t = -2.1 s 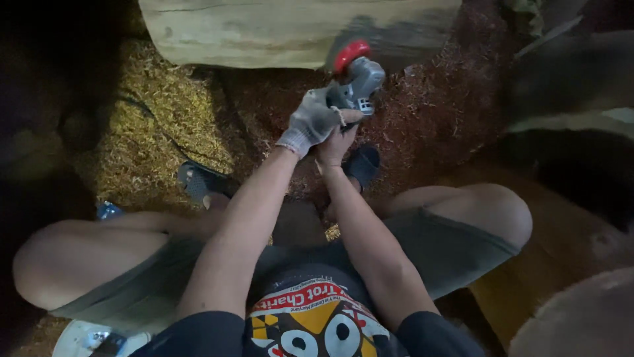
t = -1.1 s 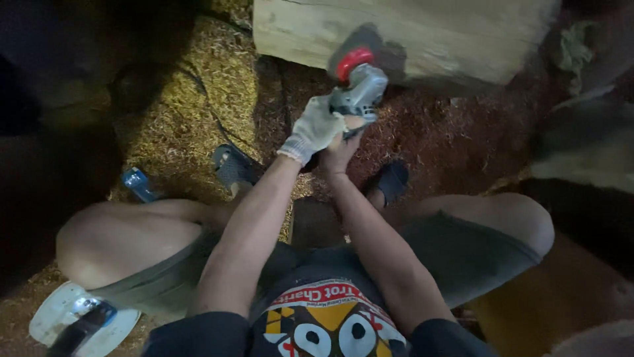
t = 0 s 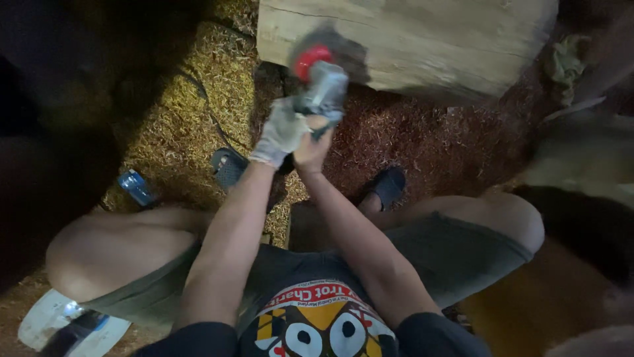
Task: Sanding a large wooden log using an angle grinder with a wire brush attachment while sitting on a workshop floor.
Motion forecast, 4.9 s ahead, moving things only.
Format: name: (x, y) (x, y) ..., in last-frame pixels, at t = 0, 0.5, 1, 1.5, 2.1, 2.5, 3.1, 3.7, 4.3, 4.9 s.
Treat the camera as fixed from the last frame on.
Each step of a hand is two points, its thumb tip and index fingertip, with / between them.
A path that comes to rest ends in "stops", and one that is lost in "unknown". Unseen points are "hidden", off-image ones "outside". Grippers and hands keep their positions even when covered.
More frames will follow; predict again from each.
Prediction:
green angle grinder with red wire brush: (322, 97) (277, 72) (400, 96) (466, 103) (444, 82) (441, 83) (454, 122) (461, 120) (384, 103) (483, 82)
left hand: (328, 120)/(325, 109) (272, 88)/(273, 67) (399, 113)/(394, 104) (481, 116)/(469, 111) (425, 92)/(428, 85) (418, 72)/(424, 76) (436, 123)/(436, 124) (451, 120)/(453, 118) (373, 112)/(378, 92) (497, 99)/(485, 92)
right hand: (301, 123)/(316, 110) (267, 105)/(286, 80) (378, 119)/(397, 107) (434, 117)/(447, 113) (435, 100)/(449, 97) (437, 102)/(460, 95) (449, 133)/(470, 132) (447, 128)/(465, 129) (372, 124)/(404, 102) (448, 101)/(462, 95)

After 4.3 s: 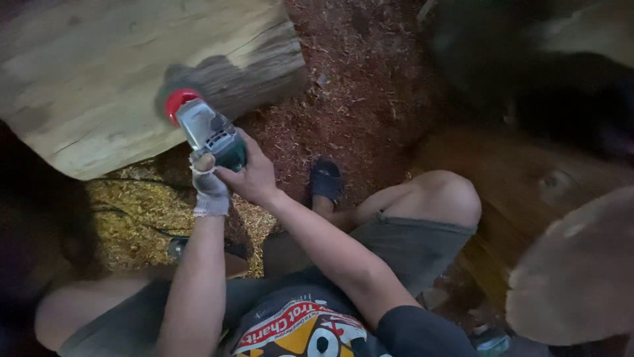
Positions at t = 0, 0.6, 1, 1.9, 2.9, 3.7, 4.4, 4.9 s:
green angle grinder with red wire brush: (218, 142) (277, 71) (122, 134) (184, 101) (298, 92) (152, 150) (117, 150) (83, 131)
left hand: (210, 158)/(215, 131) (278, 87)/(281, 80) (115, 140)/(135, 126) (177, 114)/(196, 111) (290, 112)/(298, 110) (149, 162)/(159, 153) (103, 168)/(117, 144) (71, 151)/(91, 124)
right hand: (214, 168)/(237, 128) (269, 102)/(287, 83) (118, 166)/(140, 141) (181, 139)/(219, 109) (298, 119)/(312, 102) (160, 179)/(170, 143) (126, 183)/(132, 139) (94, 166)/(101, 116)

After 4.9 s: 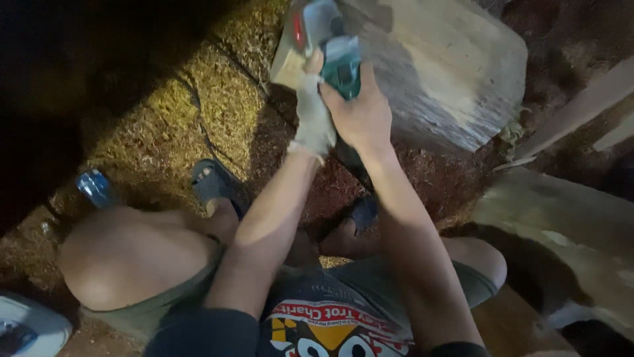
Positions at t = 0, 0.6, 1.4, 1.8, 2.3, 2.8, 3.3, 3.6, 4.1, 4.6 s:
green angle grinder with red wire brush: (340, 58) (359, 87) (390, 44) (395, 33) (396, 24) (392, 23) (387, 20) (412, 65) (399, 48) (383, 39)
left hand: (316, 59)/(338, 55) (334, 84)/(362, 80) (371, 29)/(393, 29) (367, 23)/(393, 21) (367, 17)/(399, 16) (357, 9)/(387, 1) (357, 9)/(385, 4) (385, 48)/(410, 42) (363, 32)/(406, 34) (341, 25)/(389, 20)
right hand: (323, 87)/(358, 62) (342, 112)/(371, 89) (369, 70)/(401, 50) (373, 62)/(412, 36) (374, 54)/(411, 32) (370, 53)/(401, 28) (365, 49)/(393, 18) (389, 89)/(418, 66) (389, 92)/(431, 43) (377, 86)/(419, 31)

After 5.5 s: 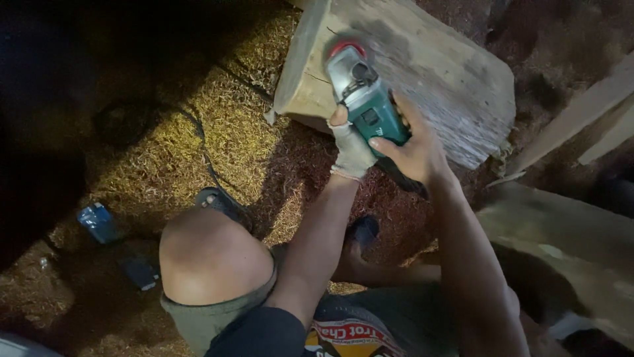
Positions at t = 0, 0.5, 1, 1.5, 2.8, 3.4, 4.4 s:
green angle grinder with red wire brush: (371, 107) (379, 117) (458, 145) (416, 118) (441, 122) (443, 125) (423, 142)
left hand: (334, 111)/(370, 88) (350, 106)/(369, 100) (452, 123)/(464, 136) (418, 100)/(413, 108) (449, 94)/(439, 103) (440, 102)/(431, 110) (428, 140)/(417, 136)
right hand: (372, 144)/(397, 92) (377, 152)/(404, 108) (446, 168)/(450, 157) (410, 145)/(414, 134) (444, 137)/(433, 136) (454, 141)/(435, 143) (418, 150)/(402, 151)

